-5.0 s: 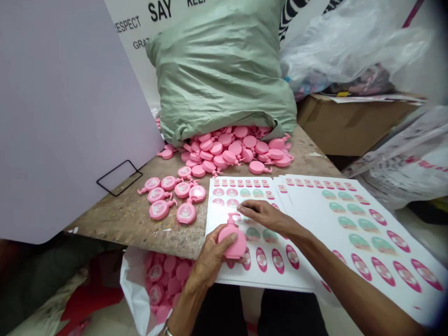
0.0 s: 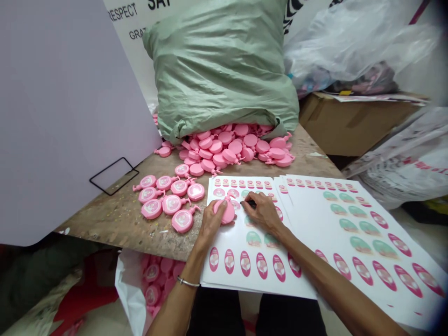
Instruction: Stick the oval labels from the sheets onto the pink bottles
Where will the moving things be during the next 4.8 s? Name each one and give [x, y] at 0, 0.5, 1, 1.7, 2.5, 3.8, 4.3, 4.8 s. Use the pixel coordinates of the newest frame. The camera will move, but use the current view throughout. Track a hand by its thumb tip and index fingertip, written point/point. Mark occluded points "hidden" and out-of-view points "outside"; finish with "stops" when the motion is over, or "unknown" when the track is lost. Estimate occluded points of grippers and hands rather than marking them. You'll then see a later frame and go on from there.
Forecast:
pink round bottle: [224, 211] [224, 213] [227, 220] [226, 220] [208, 218] [186, 210] stops
small black cutter: [251, 203] [258, 201] [255, 217] [253, 216] [248, 184] [231, 200] [231, 199] [228, 191]
left hand: [227, 201]/[227, 202] [215, 198]/[226, 200] [211, 203]/[228, 200] [226, 208]/[231, 204] [204, 208]/[208, 209] [212, 206]/[213, 204] [211, 206]/[215, 205] unknown
right hand: [243, 201]/[246, 203] [243, 200]/[243, 200] [239, 214]/[236, 210] [239, 213]/[236, 210] [236, 185]/[243, 175] [229, 199]/[229, 201] [227, 200]/[229, 201] [221, 196]/[227, 197]

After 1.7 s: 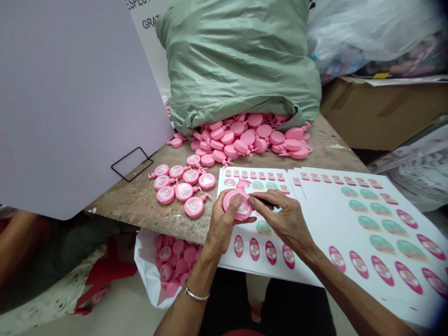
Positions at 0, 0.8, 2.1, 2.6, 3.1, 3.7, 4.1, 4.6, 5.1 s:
pink round bottle: [237, 204] [219, 204] [198, 197] stops
pink round bottle: hidden hidden [222, 204] [222, 205] [224, 207] [228, 210] [238, 214] [242, 216] [242, 216]
small black cutter: [265, 203] [260, 174] [241, 189] [242, 189] [239, 181] [253, 190] [269, 201] stops
left hand: [238, 193]/[243, 191] [216, 195]/[219, 196] [223, 193]/[224, 192] [223, 193]/[226, 193] unknown
right hand: [250, 199]/[247, 197] [247, 174]/[255, 165] [239, 189]/[240, 191] [238, 189]/[240, 191] [232, 186]/[238, 186] [227, 171]/[237, 176] [249, 203]/[244, 201] [252, 207]/[248, 203] [251, 207]/[248, 203]

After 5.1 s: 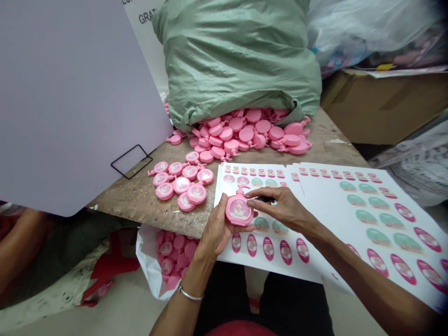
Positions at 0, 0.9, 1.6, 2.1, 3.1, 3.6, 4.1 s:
pink round bottle: [239, 211] [241, 211] [214, 203] [193, 188] stops
pink round bottle: hidden hidden hidden [234, 169] [235, 186] [234, 187] [238, 192]
small black cutter: [266, 199] [266, 197] [258, 165] [256, 155] [257, 177] [261, 181] [267, 186]
left hand: [227, 194]/[243, 194] [234, 196]/[245, 195] [210, 191]/[212, 192] [216, 180]/[209, 169] [239, 175]/[239, 177] [236, 175]/[238, 177] [227, 176]/[242, 180]
right hand: [247, 201]/[244, 198] [247, 200]/[244, 198] [246, 169]/[251, 161] [247, 160]/[248, 166] [252, 177]/[255, 178] [249, 168]/[255, 174] [248, 182]/[244, 181]

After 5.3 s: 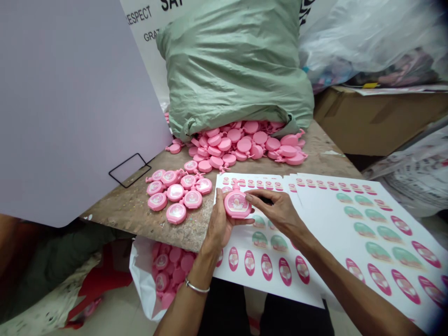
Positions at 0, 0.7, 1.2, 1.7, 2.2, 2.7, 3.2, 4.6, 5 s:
pink round bottle: [193, 199] [193, 199] [178, 187] stops
pink round bottle: [237, 204] [205, 206] [195, 197] [195, 201] stops
pink round bottle: hidden hidden [228, 175] [224, 221] [221, 204] [225, 207] [234, 216] [253, 225] [254, 227]
small black cutter: [265, 199] [246, 177] [245, 166] [241, 188] [239, 190] [249, 191] [266, 193] [282, 214] [284, 214]
left hand: [222, 188]/[241, 188] [198, 192]/[201, 199] [206, 188]/[200, 176] [224, 208]/[226, 206] [226, 194]/[221, 190] [230, 199]/[227, 194] [232, 203]/[237, 199] [237, 200]/[259, 205] [238, 200]/[261, 206]
right hand: [246, 196]/[243, 195] [236, 179]/[240, 173] [233, 170]/[236, 176] [238, 184]/[239, 187] [238, 188]/[238, 189] [230, 186]/[237, 187] [247, 191]/[243, 190] [265, 219]/[259, 213] [266, 220]/[261, 215]

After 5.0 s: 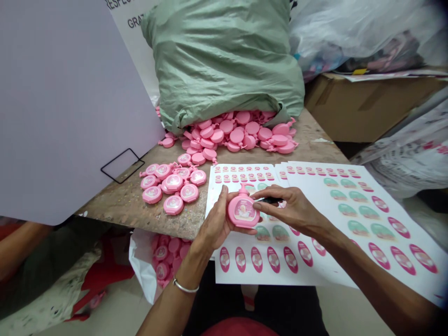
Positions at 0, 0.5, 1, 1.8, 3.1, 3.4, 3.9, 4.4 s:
pink round bottle: [173, 204] [173, 204] [173, 204] [173, 204] [135, 248] hidden hidden hidden
pink round bottle: [189, 192] [189, 192] [189, 192] [189, 192] [157, 247] hidden hidden hidden
pink round bottle: [244, 212] [244, 211] [245, 211] [231, 214] hidden hidden hidden hidden
small black cutter: [272, 199] [272, 199] [272, 199] [255, 189] [265, 186] stops
pink round bottle: [152, 194] [152, 194] [152, 194] [152, 194] [133, 225] [128, 241] hidden hidden
pink round bottle: [198, 177] [198, 177] [198, 177] [198, 177] [198, 177] [198, 177] [198, 177] [202, 205]
pink round bottle: [152, 169] [152, 169] [152, 169] [152, 169] [152, 169] [152, 169] [152, 169] [146, 188]
left hand: [228, 187]/[250, 192] [253, 209]/[253, 194] [246, 211]/[250, 192] [228, 201]/[229, 198] [128, 228]/[133, 220] [141, 261]/[142, 249] [134, 163]/[139, 164] [135, 173]/[149, 177]
right hand: [254, 204]/[250, 200] [254, 205]/[251, 201] [255, 203]/[252, 201] [241, 192]/[247, 183] [160, 250]/[147, 221] [163, 260]/[148, 252] [164, 159]/[169, 149] [148, 187]/[153, 178]

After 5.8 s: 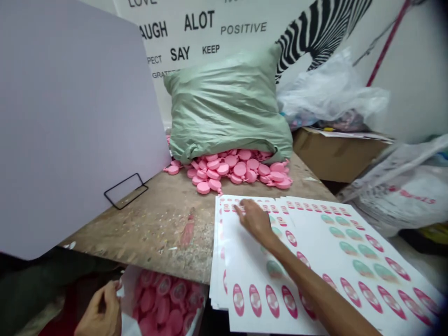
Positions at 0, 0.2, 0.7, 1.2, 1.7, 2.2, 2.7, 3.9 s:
pink round bottle: [203, 188] [203, 188] [203, 188] [238, 215] [240, 216] [214, 237] [211, 257] [207, 255]
small black cutter: hidden [269, 224] [270, 235] [266, 231] [293, 228] [314, 249] [331, 278] [428, 268]
white label sheet: [266, 259] [266, 259] [266, 259] [266, 259] [266, 259] [268, 259] [266, 259] [348, 262]
left hand: [118, 282]/[122, 280] [177, 216]/[177, 217] unknown
right hand: [236, 210]/[240, 211] [268, 211]/[273, 214] [269, 216]/[271, 216] [273, 232]/[270, 231] [298, 227]/[286, 224] [305, 259]/[310, 248] [317, 285]/[328, 288] [401, 267]/[404, 268]

